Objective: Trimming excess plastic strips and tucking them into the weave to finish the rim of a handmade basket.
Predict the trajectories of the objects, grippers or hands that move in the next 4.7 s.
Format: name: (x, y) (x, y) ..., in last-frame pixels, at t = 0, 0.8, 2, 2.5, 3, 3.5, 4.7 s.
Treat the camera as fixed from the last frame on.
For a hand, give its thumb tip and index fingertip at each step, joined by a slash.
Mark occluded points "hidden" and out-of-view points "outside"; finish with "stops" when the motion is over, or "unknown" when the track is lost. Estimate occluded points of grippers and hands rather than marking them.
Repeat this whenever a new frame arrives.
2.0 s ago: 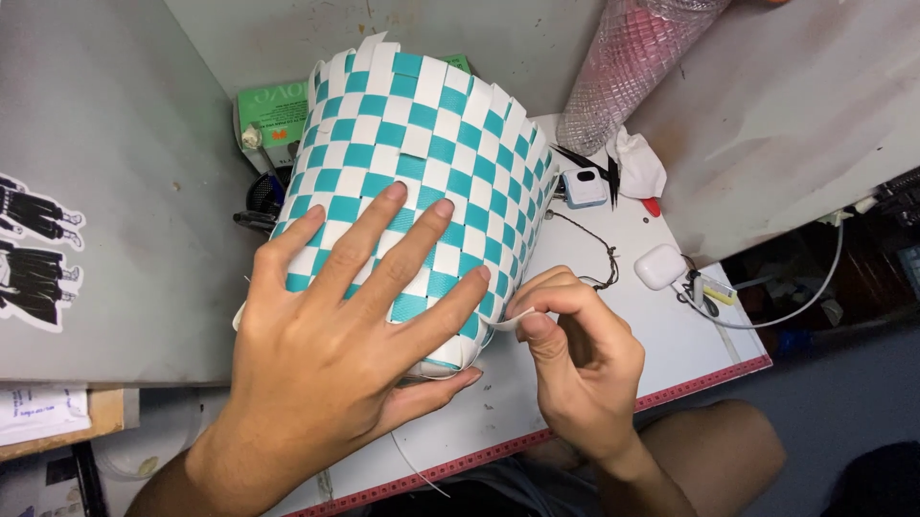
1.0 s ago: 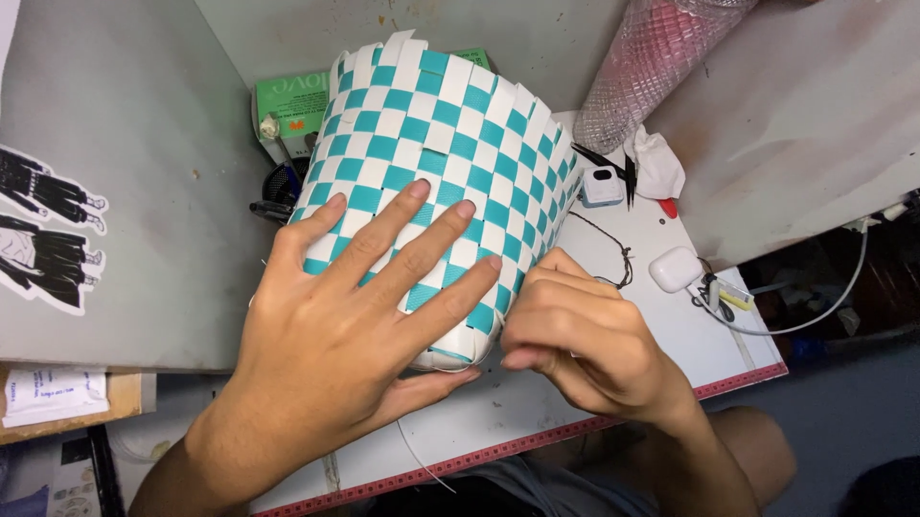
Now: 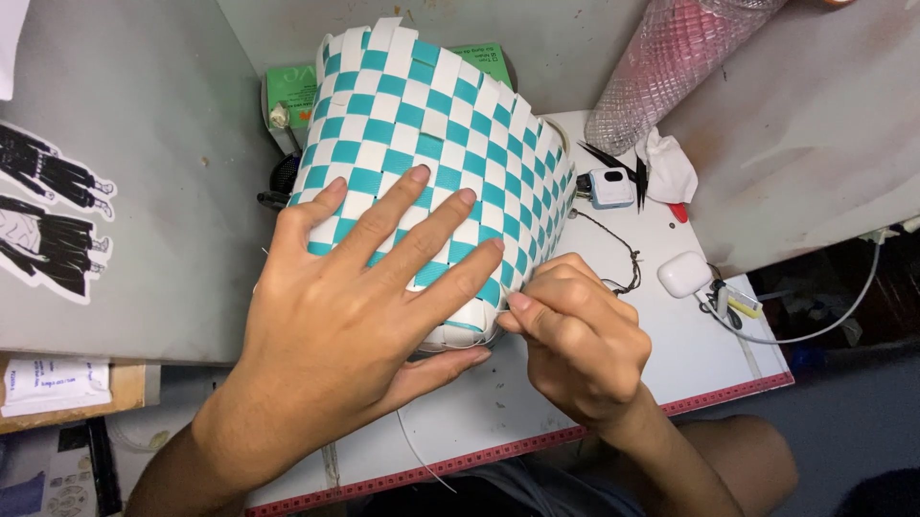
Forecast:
teal and white woven basket: (424, 180) (418, 175) (400, 178) (400, 180) (406, 184) (446, 198) (442, 201)
left hand: (500, 344)/(492, 245) (498, 333)/(484, 239) (486, 318)/(471, 228) (486, 334)/(476, 248) (486, 342)/(461, 242) (505, 363)/(507, 272) (503, 370)/(507, 283)
right hand: (504, 302)/(520, 306) (531, 275)/(517, 311) (478, 294)/(493, 262) (488, 333)/(467, 197) (483, 302)/(438, 209) (713, 49)/outside (748, 25)/outside

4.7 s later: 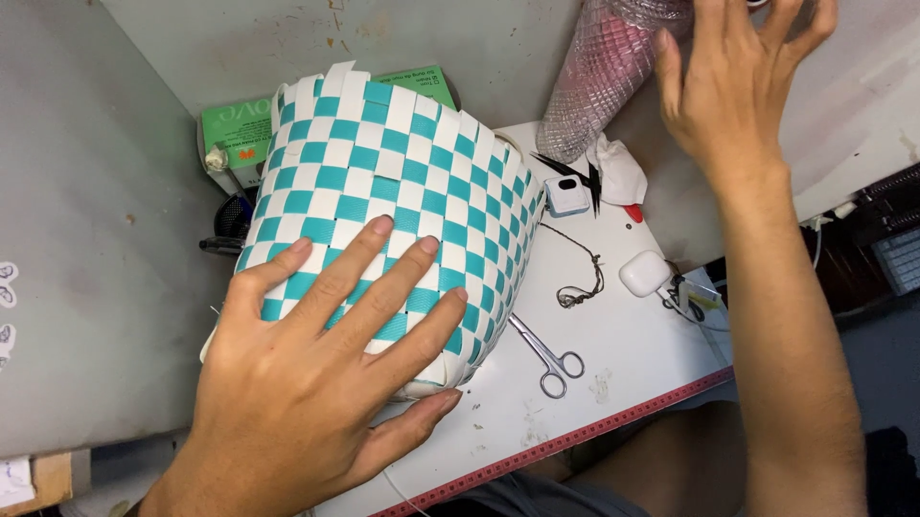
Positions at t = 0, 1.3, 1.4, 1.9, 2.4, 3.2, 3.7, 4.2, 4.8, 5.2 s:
teal and white woven basket: (385, 227) (378, 302) (380, 322) (446, 287) (450, 307) (470, 328) (516, 271) (503, 241) stops
left hand: (464, 388)/(458, 301) (495, 516)/(475, 435) (487, 462)/outside outside (344, 341)/(317, 199) (282, 324)/(287, 213) (385, 404)/(368, 380) (460, 400)/(467, 401) (425, 364)/(483, 386) (456, 354)/(475, 382)
right hand: (667, 32)/outside (548, 362)/(556, 302) (589, 356)/(599, 275) (551, 358)/(522, 326) (417, 442)/(421, 439) outside/(492, 471) (621, 337)/(616, 344) (624, 293)/(649, 263) (530, 378)/(513, 377) (531, 368)/(504, 376)

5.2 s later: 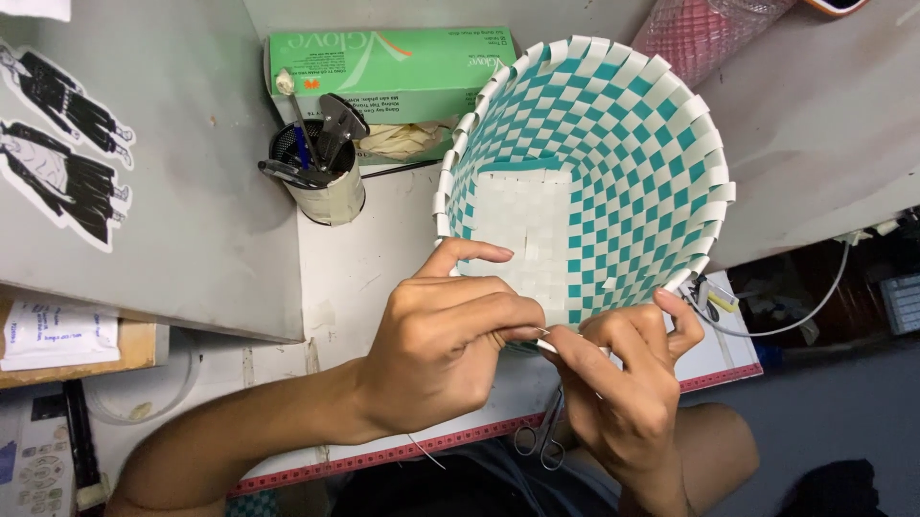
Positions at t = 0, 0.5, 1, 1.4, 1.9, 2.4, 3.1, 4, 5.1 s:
teal and white woven basket: (579, 201) (585, 196) (612, 264) (571, 260) (599, 249) (523, 241) (527, 190) (540, 186) (555, 189)
left hand: (516, 303)/(534, 331) (500, 328)/(545, 364) (491, 412)/(488, 409) (449, 389)/(443, 389) (448, 388)/(451, 380) (493, 408)/(503, 403) (535, 346)/(537, 336) (546, 340)/(502, 330) (520, 308)/(547, 320)
right hand: (577, 331)/(550, 335) (556, 368)/(539, 362) (505, 441)/(491, 439) (476, 433)/(470, 412) (472, 407)/(469, 392) (514, 415)/(511, 402) (581, 344)/(587, 333) (615, 333)/(601, 309) (600, 316)/(585, 331)

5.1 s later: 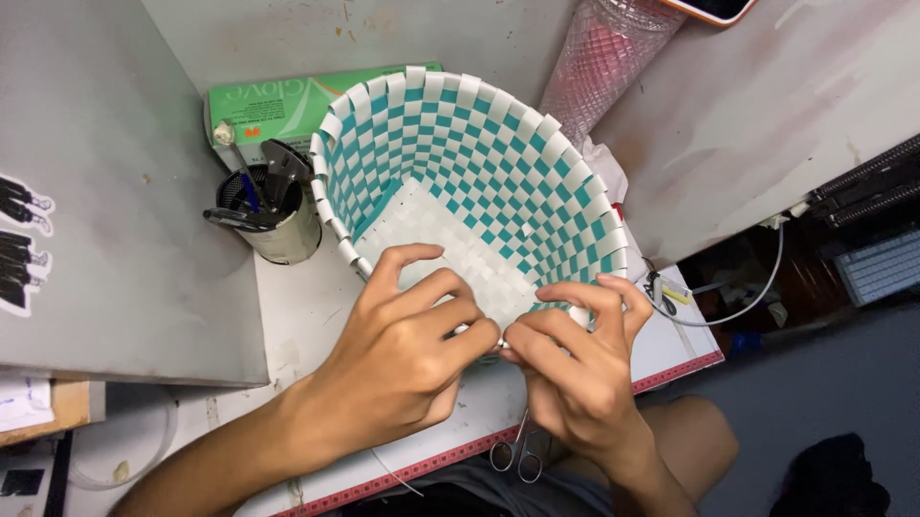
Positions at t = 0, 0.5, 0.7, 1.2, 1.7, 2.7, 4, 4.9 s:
teal and white woven basket: (467, 215) (469, 210) (470, 210) (470, 209) (472, 210) (477, 208) (404, 325) (406, 326)
left hand: (448, 331)/(473, 340) (466, 306)/(490, 319) (488, 311)/(495, 315) (450, 316)/(489, 336) (470, 312)/(493, 313) (442, 284)/(449, 306) (465, 269)/(457, 198) (462, 258)/(463, 200)
right hand: (522, 330)/(513, 345) (521, 308)/(516, 327) (522, 314)/(525, 333) (542, 327)/(518, 332) (536, 323)/(526, 329) (555, 313)/(543, 322) (516, 328)/(502, 281) (563, 399)/(551, 351)

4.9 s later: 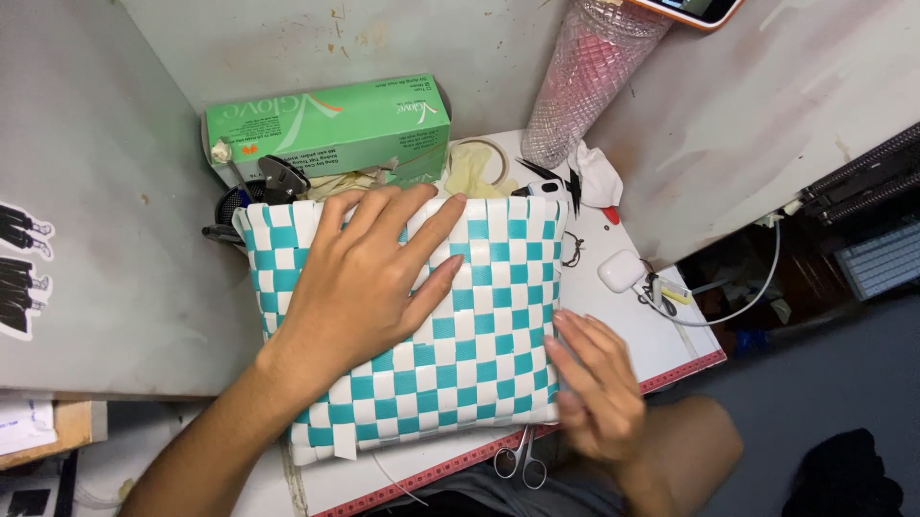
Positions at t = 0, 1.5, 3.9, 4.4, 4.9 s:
teal and white woven basket: (407, 325) (411, 327) (404, 223) (404, 223) (386, 218)
steel scissors: (525, 445) (613, 440) hidden (549, 441) (500, 396)
left hand: (459, 255)/(458, 200) (424, 249)/(464, 205) unknown
right hand: (562, 392)/(549, 345) (611, 384)/(601, 393) (440, 441)/(440, 433) (519, 380)/(505, 385) (458, 364)/(463, 339)

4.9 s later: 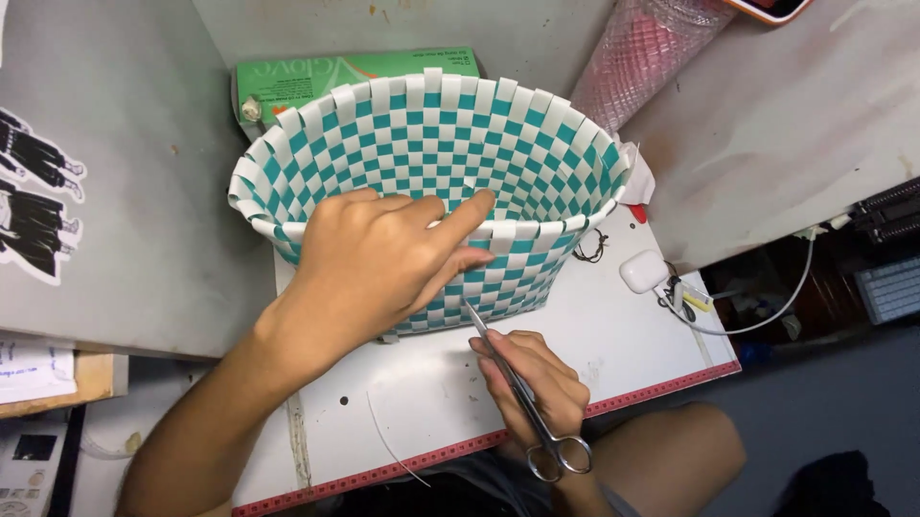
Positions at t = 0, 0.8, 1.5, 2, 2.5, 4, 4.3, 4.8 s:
teal and white woven basket: (428, 198) (428, 191) (429, 187) (439, 193) (440, 192) (456, 186) (458, 187) (481, 169)
steel scissors: (525, 395) (531, 407) (534, 399) (534, 396) (516, 421) (475, 450) (473, 449) (491, 410)
left hand: (495, 252)/(480, 191) (508, 269)/(505, 225) (507, 266)/(503, 252) (513, 268)/(511, 251) (500, 250)/(506, 244) (478, 255)/(533, 266) (478, 257)/(531, 267) (442, 297)/(454, 243)
right hand: (482, 357)/(491, 333) (496, 349)/(493, 338) (495, 348)/(488, 326) (495, 350)/(489, 326) (484, 377)/(482, 347) (433, 370)/(450, 352) (436, 367)/(450, 348) (446, 348)/(461, 322)

